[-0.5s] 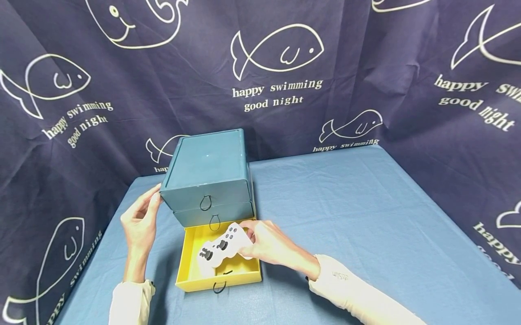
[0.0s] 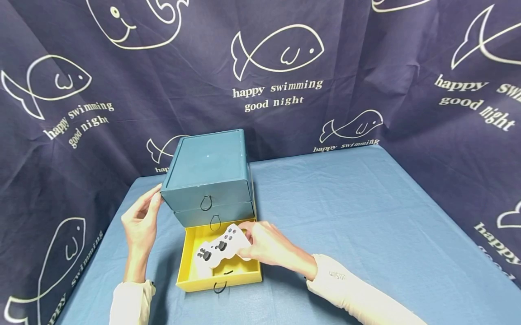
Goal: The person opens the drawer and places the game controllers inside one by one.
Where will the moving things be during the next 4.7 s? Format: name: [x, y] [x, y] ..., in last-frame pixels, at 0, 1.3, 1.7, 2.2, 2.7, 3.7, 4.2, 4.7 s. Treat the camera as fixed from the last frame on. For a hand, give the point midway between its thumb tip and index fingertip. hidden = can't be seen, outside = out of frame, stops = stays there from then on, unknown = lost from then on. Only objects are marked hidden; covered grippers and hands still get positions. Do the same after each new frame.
right hand: [242, 244] [236, 257] [229, 281] [227, 291] [225, 298] [220, 302] stops

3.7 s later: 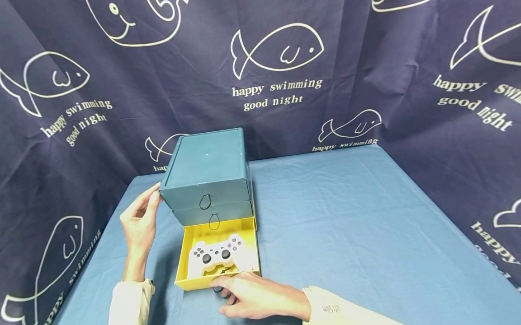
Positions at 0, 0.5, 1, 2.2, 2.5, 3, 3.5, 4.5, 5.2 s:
yellow drawer: [217, 258] [217, 258] [217, 258] [219, 251] [219, 249] [219, 244] [218, 239] [217, 234] [217, 229]
right hand: [219, 301] [220, 301] [220, 300] [220, 283] [221, 280] [220, 267] [220, 257] [220, 245] [220, 237]

